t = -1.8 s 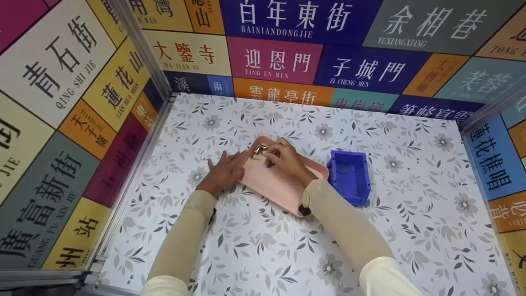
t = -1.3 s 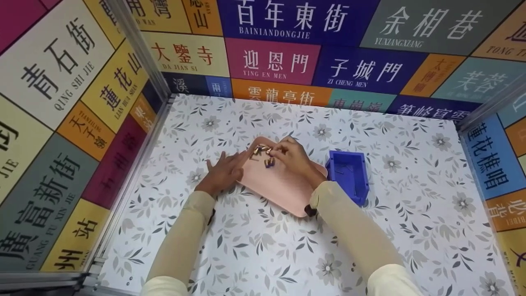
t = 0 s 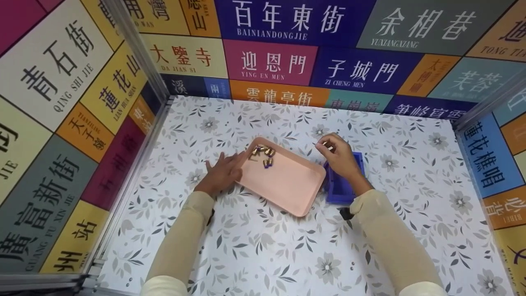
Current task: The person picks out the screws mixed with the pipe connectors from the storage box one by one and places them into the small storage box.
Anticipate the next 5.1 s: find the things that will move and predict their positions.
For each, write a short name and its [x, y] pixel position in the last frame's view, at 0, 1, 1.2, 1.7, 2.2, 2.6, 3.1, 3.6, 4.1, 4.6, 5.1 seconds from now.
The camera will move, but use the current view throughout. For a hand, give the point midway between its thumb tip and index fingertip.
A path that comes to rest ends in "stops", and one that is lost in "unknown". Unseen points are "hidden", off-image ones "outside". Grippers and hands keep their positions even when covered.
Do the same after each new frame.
small dark screw: [315, 145] [350, 149] [350, 151] hidden hidden hidden hidden hidden hidden hidden hidden
right hand: [322, 141] [358, 147] [358, 149] [358, 150] [358, 151] [358, 151] [353, 146] [330, 139] [307, 135] [282, 137] [266, 145]

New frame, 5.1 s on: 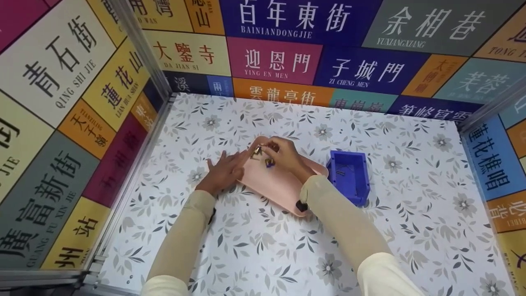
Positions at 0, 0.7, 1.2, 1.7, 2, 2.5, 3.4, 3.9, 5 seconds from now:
small dark screw: [256, 159] [255, 159] [254, 159] [254, 160] [254, 159] [255, 155] [275, 147] [297, 142] [344, 148]
right hand: [268, 144] [256, 152] [259, 155] [260, 157] [261, 157] [262, 152] [283, 143] [305, 142] [352, 147]

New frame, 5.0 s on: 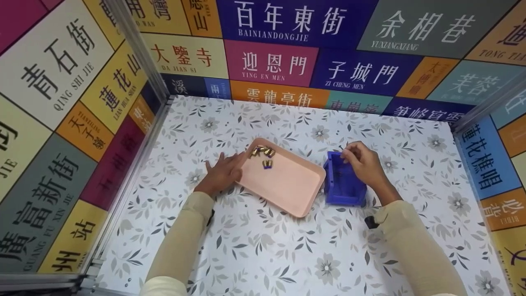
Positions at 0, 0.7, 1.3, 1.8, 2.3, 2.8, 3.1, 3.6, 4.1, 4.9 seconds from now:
right hand: [348, 148] [356, 155] [356, 155] [346, 152] [321, 148] [298, 146] [285, 145] [269, 145] [262, 148] [260, 150]

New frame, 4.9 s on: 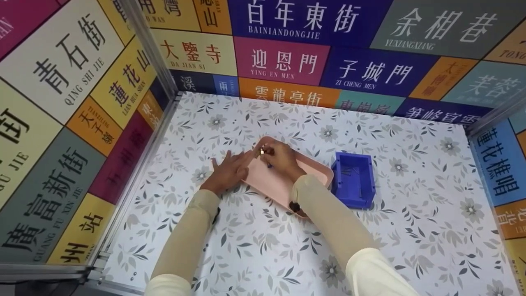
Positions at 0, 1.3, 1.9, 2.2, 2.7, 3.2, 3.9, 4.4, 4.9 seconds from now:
small dark screw: hidden hidden hidden [267, 148] [267, 148] [274, 144] [301, 139] [326, 140] [351, 147]
right hand: [267, 149] [275, 150] [275, 152] [276, 153] [273, 153] [281, 144] [309, 138] [335, 139] [359, 148]

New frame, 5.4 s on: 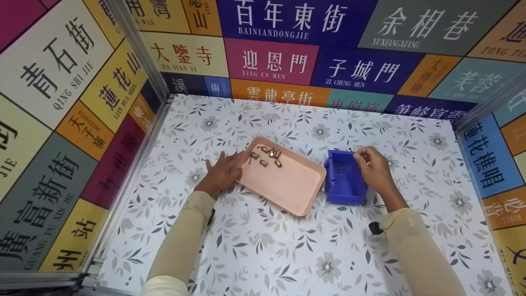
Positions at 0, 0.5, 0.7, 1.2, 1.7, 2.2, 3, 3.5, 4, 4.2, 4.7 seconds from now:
right hand: [360, 151] [361, 153] [361, 153] [359, 153] [347, 149] [316, 145] [278, 143] [272, 145] [272, 145] [272, 146] [273, 150]

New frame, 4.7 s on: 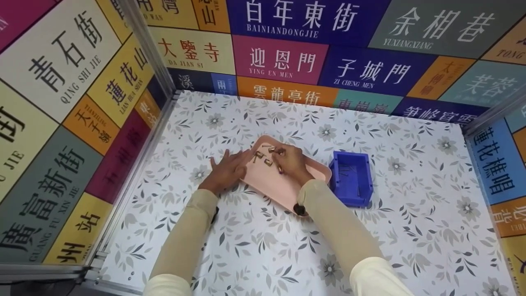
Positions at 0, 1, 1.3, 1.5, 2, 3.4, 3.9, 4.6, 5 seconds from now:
small dark screw: hidden hidden hidden hidden [276, 153] [325, 134] [352, 142] [359, 149] [360, 150]
right hand: [279, 149] [280, 153] [279, 153] [280, 151] [280, 148] [326, 132] [352, 139] [360, 146] [362, 148]

